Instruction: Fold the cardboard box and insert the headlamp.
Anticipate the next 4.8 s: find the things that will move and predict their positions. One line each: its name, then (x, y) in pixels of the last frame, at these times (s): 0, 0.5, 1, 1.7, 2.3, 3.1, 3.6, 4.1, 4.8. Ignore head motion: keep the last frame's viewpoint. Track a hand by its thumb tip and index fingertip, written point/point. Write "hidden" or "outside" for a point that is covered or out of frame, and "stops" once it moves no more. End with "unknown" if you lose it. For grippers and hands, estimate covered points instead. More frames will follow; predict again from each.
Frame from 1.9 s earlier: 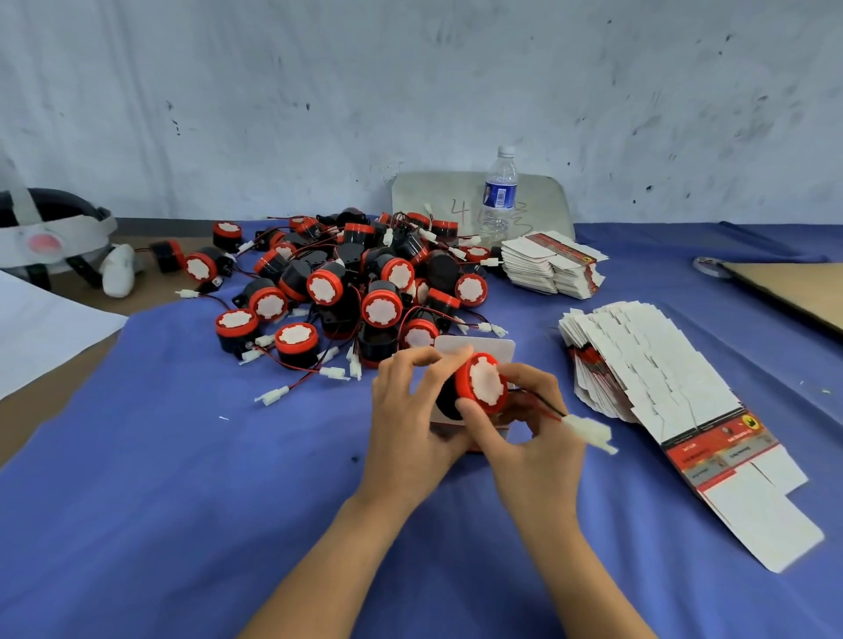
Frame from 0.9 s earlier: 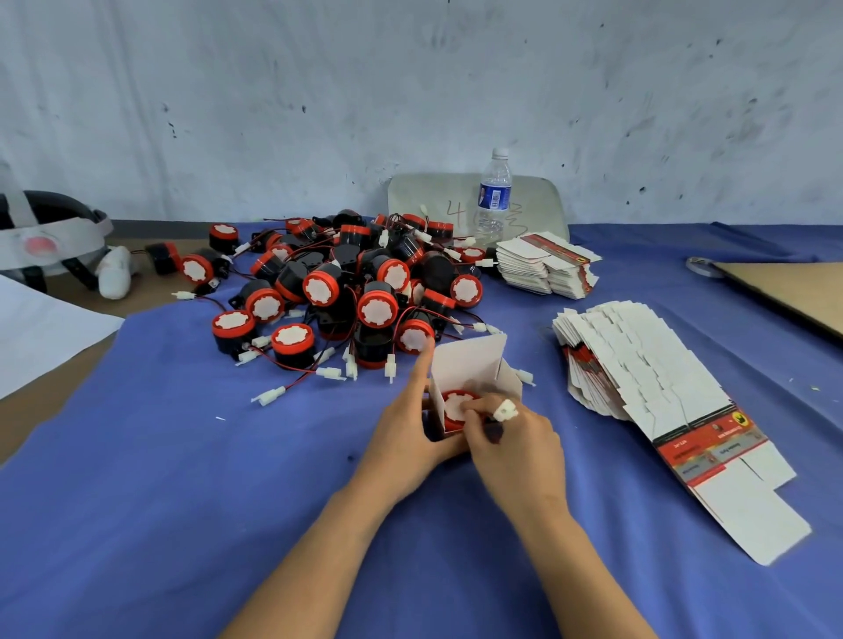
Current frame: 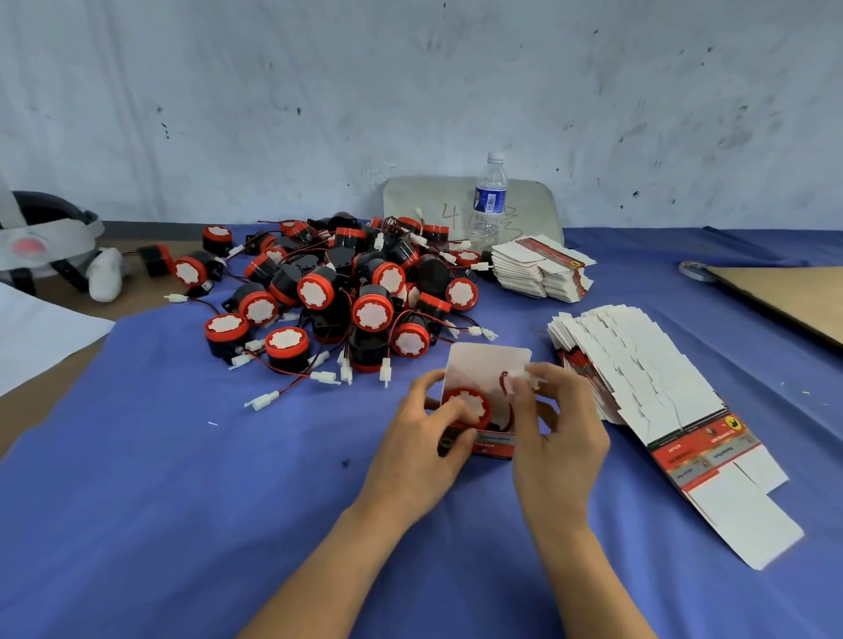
small red cardboard box: (485, 406) (488, 404) (500, 405) (500, 408) (485, 405) (479, 420) (482, 436) (468, 432) (464, 434)
red and black headlamp with wire: (466, 408) (483, 412) (495, 413) (493, 419) (483, 411) hidden hidden hidden hidden
left hand: (472, 430)/(477, 423) (484, 436)/(483, 374) (493, 438)/(497, 394) (509, 448)/(490, 382) (481, 425)/(466, 359) (458, 413)/(473, 399) (448, 412)/(482, 404) (425, 397)/(428, 382) (435, 431)/(447, 424)
right hand: (523, 376)/(526, 364) (510, 399)/(512, 400) (533, 394)/(527, 387) (529, 400)/(513, 398) (532, 390)/(517, 367) (498, 419)/(511, 374) (472, 404)/(474, 393) (463, 413)/(470, 405) (455, 444)/(462, 429)

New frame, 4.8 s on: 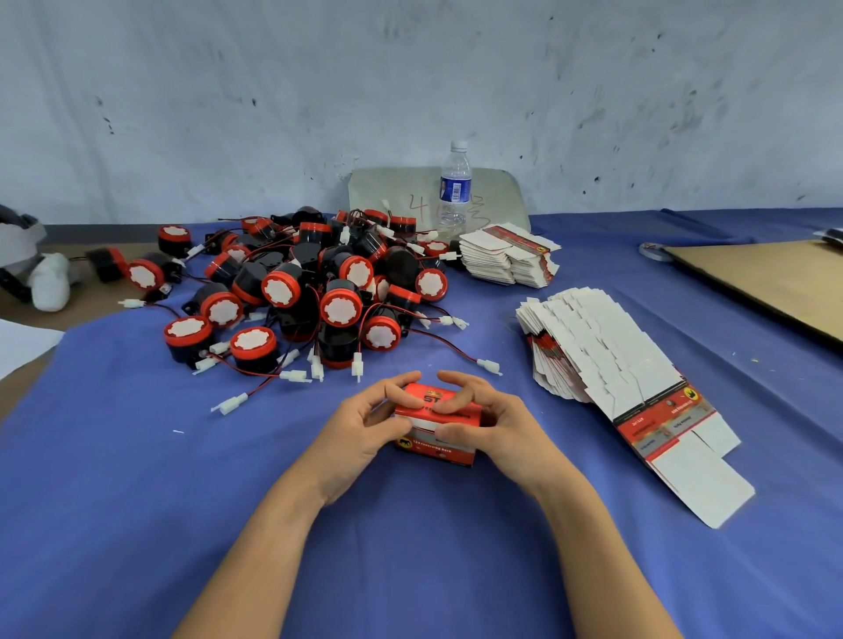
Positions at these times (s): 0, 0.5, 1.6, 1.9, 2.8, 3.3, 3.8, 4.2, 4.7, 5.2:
small red cardboard box: (437, 423) (444, 423) (444, 420) (449, 419) (451, 437) (479, 435) (453, 416) (451, 428) (662, 575) outside
left hand: (410, 422)/(420, 414) (420, 426)/(430, 416) (444, 424)/(440, 427) (444, 425)/(438, 429) (480, 454)/(410, 343) (481, 459)/(476, 402) (467, 409)/(438, 355) (447, 394)/(448, 394) (412, 392)/(453, 407) (420, 392)/(461, 409)
right hand: (430, 433)/(435, 417) (449, 413)/(444, 416) (458, 426)/(456, 411) (465, 428)/(462, 419) (414, 368)/(422, 352) (464, 350)/(466, 342) (463, 390)/(464, 379) (460, 398)/(463, 389) unknown

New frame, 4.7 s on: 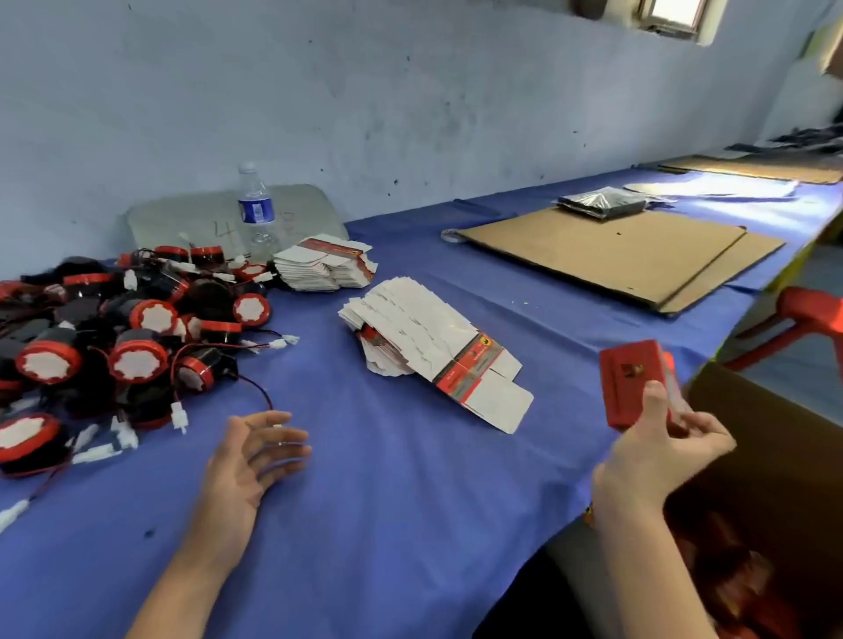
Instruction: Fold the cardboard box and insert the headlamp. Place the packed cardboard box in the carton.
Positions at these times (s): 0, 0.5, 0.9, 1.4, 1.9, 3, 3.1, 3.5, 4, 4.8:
small red cardboard box: (477, 482) (667, 526) hidden hidden hidden hidden hidden hidden hidden hidden
small red cardboard box: (469, 368) (469, 368) (464, 363) (393, 307) (263, 389) (243, 401) (242, 402) (242, 413) (253, 409) (260, 432)
left hand: (239, 419)/(291, 419) (249, 416)/(301, 418) (251, 418)/(303, 419) (268, 407)/(239, 372) (266, 410)/(178, 371) (197, 409)/(190, 371) (196, 409)/(197, 381) (264, 405)/(206, 361) (249, 405)/(235, 377) (220, 407)/(219, 378)

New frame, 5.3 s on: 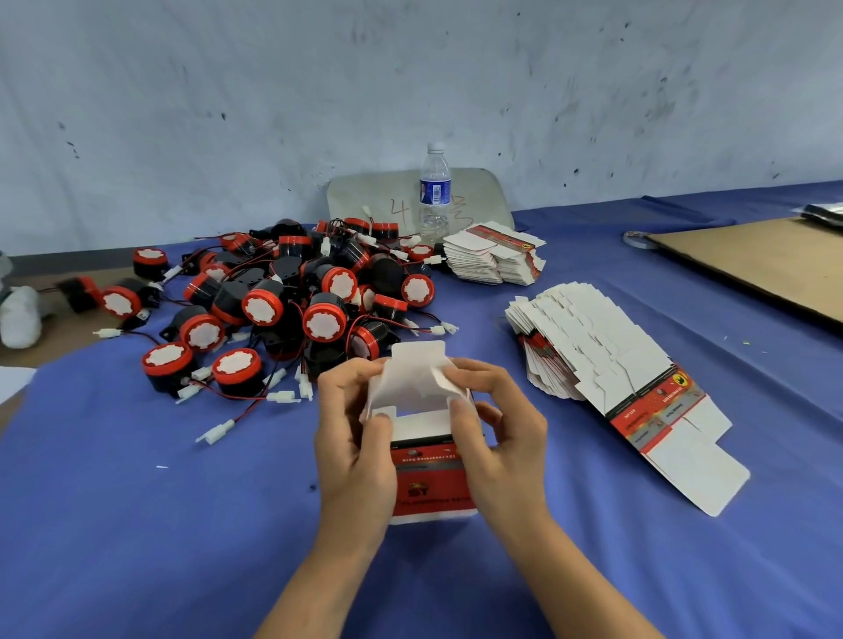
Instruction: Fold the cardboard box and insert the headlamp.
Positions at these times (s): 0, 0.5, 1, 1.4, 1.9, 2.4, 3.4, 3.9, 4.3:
small red cardboard box: (424, 441) (434, 424) (428, 397) (428, 402) (427, 410) (447, 424) (475, 437) (461, 383) (452, 402)
left hand: (386, 410)/(388, 369) (438, 409)/(426, 377) (472, 449)/(383, 345) (437, 446)/(374, 334) (437, 451)/(379, 330) (451, 467)/(404, 335) (459, 478)/(428, 343) (325, 418)/(297, 369) (331, 417)/(290, 361)
right hand: (458, 395)/(442, 378) (474, 381)/(461, 405) (439, 388)/(435, 354) (416, 409)/(435, 353) (436, 395)/(424, 363) (444, 426)/(425, 360) (462, 417)/(418, 374) (419, 436)/(424, 348) (407, 451)/(390, 378)

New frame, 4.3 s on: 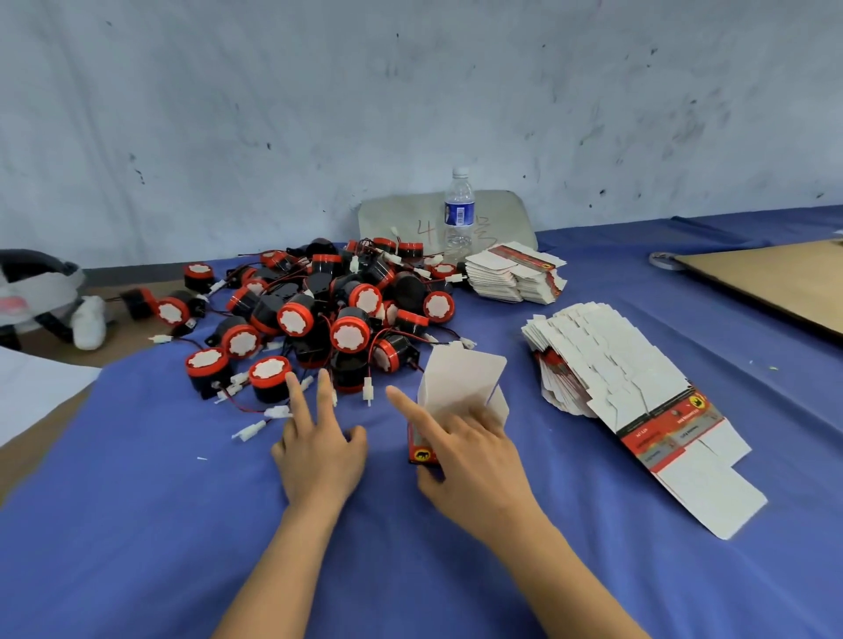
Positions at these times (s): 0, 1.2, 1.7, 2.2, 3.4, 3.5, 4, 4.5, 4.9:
small red cardboard box: (454, 406) (379, 447) (379, 447) (379, 447) (387, 431) (389, 432) (396, 435) (401, 444) (384, 392)
red and black headlamp with wire: (296, 316) hidden hidden (514, 403) (454, 524) (454, 521) (449, 524) (439, 547) (474, 484)
left hand: (353, 422)/(318, 369) (302, 346)/(322, 327) unknown
right hand: (420, 456)/(405, 385) (400, 437)/(402, 386) unknown

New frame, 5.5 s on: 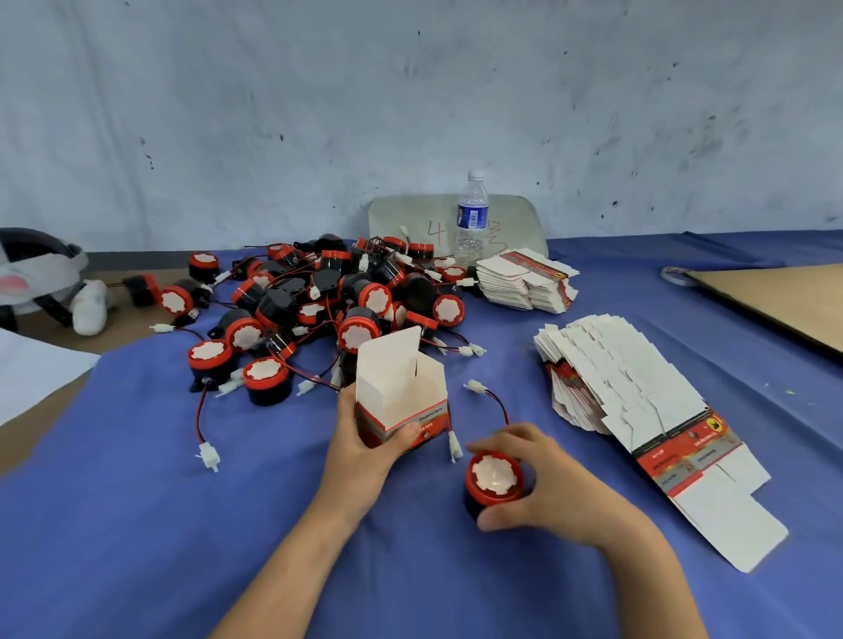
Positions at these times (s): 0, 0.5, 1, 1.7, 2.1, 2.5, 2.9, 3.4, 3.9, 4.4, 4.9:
small red cardboard box: (402, 393) (429, 406) (425, 420) (434, 411) (461, 441) (462, 445) (454, 443) (462, 444) (457, 455) (460, 418) (461, 425)
red and black headlamp with wire: (494, 482) (514, 384) (460, 407) (441, 410) (441, 445) (441, 450) (437, 451) (448, 456) (448, 462) (446, 455) (445, 449)
left hand: (415, 428)/(383, 381) (449, 442)/(412, 388) (454, 450)/(421, 400) (454, 445)/(424, 397) (460, 467)/(447, 422) (455, 463)/(401, 359) (466, 459)/(389, 357) (491, 472)/(404, 365) (448, 449)/(450, 367) (507, 476)/(507, 453) (510, 556)/(509, 487)
right hand: (469, 527)/(458, 451) (506, 396)/(521, 360) (452, 421)/(453, 377) (448, 426)/(439, 431) (543, 389)/(549, 375) (510, 394)/(499, 387) (493, 402)/(489, 402) (493, 403)/(482, 406) (482, 412)/(480, 410) (503, 403)/(528, 352) (529, 385)/(556, 363)

